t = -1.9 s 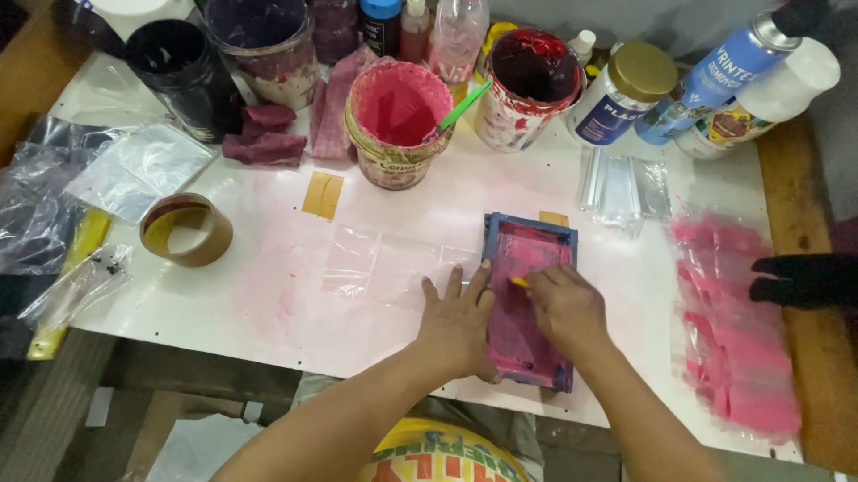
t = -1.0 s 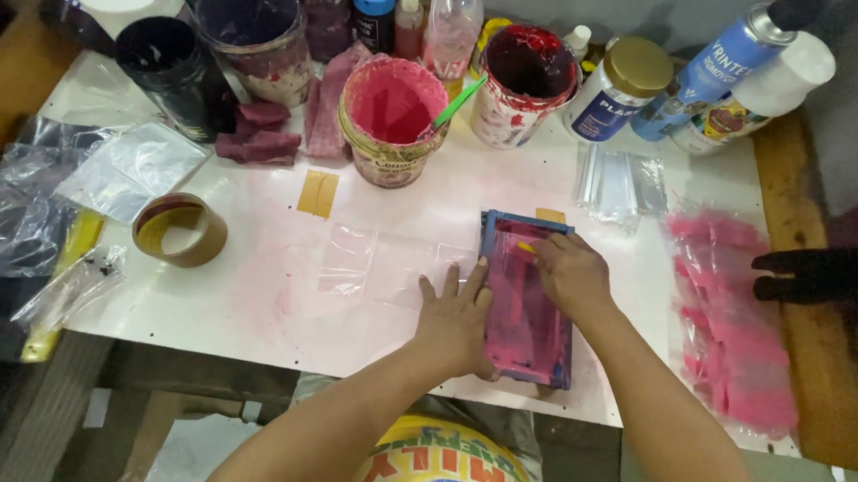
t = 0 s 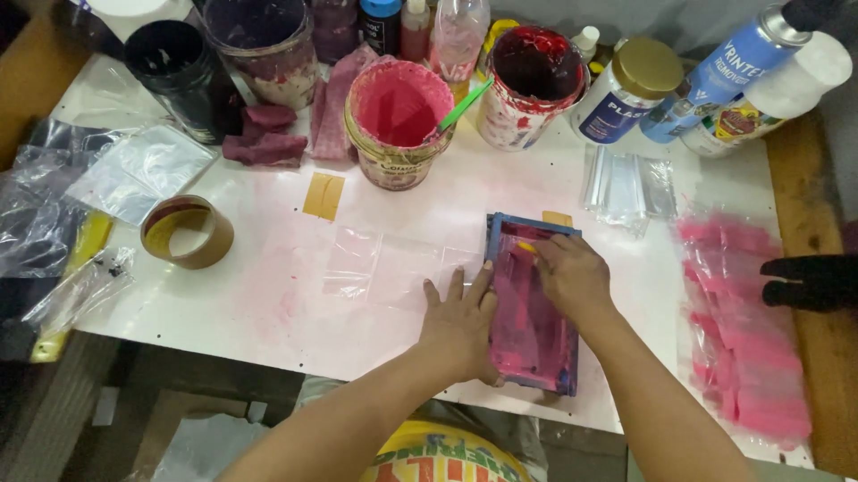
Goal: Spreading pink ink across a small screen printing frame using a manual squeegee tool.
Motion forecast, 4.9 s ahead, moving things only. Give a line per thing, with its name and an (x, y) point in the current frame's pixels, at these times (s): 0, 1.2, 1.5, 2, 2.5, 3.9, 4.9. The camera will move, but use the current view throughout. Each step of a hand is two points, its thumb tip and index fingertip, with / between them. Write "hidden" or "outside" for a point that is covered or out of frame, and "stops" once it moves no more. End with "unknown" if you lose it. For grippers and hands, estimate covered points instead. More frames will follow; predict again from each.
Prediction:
small yellow squeegee: (528, 248) (529, 247) (517, 335) (544, 257) (516, 321) (521, 344) (513, 285)
left hand: (502, 386)/(492, 295) (502, 384)/(490, 296) (501, 387)/(490, 297) (503, 386)/(491, 298) (502, 386)/(490, 297) (503, 388)/(498, 293) (504, 388)/(494, 276)
right hand: (537, 255)/(536, 254) (540, 255)/(538, 255) (528, 340)/(528, 344) (550, 264)/(548, 259) (529, 328)/(526, 330) (532, 354)/(534, 357) (523, 290)/(520, 291)

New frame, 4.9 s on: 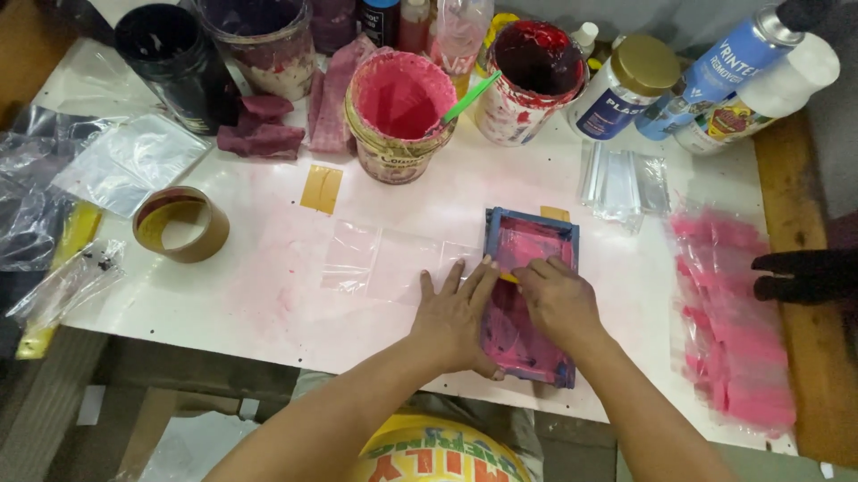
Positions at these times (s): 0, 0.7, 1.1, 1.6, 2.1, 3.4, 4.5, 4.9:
small yellow squeegee: (511, 278) (516, 329) (530, 246) (515, 348) (516, 253) (510, 350) (518, 342) (532, 274)
left hand: (504, 379)/(493, 270) (502, 382)/(494, 268) (502, 380)/(492, 278) (502, 381)/(491, 281) (502, 379)/(488, 285) (503, 380)/(487, 295) stops
right hand: (520, 283)/(518, 284) (524, 340)/(520, 336) (540, 253)/(536, 255) (522, 353)/(525, 352) (525, 260)/(523, 256) (521, 357)/(520, 360) (523, 351)/(525, 352) (535, 282)/(537, 276)

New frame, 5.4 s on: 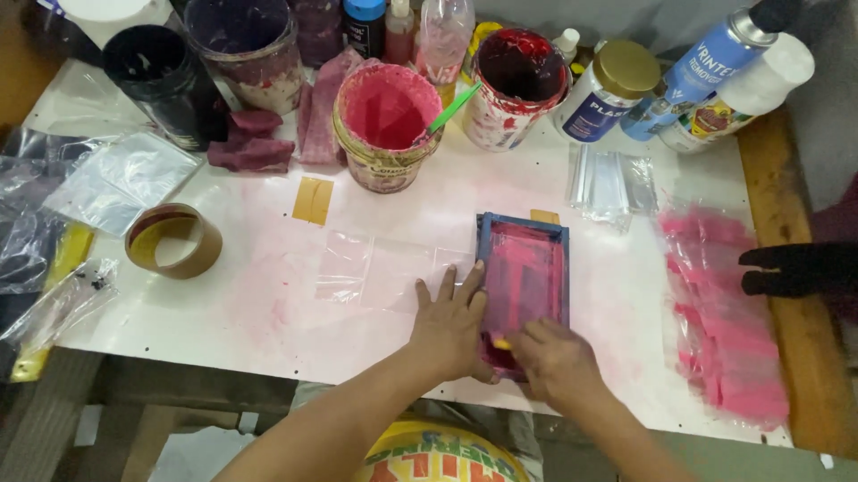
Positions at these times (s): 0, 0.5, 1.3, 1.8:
small yellow squeegee: (503, 343) (530, 255) (509, 348) (513, 246)
right hand: (503, 372)/(510, 342) (536, 265)/(535, 260) (517, 355)/(521, 358) (527, 249)/(516, 245)

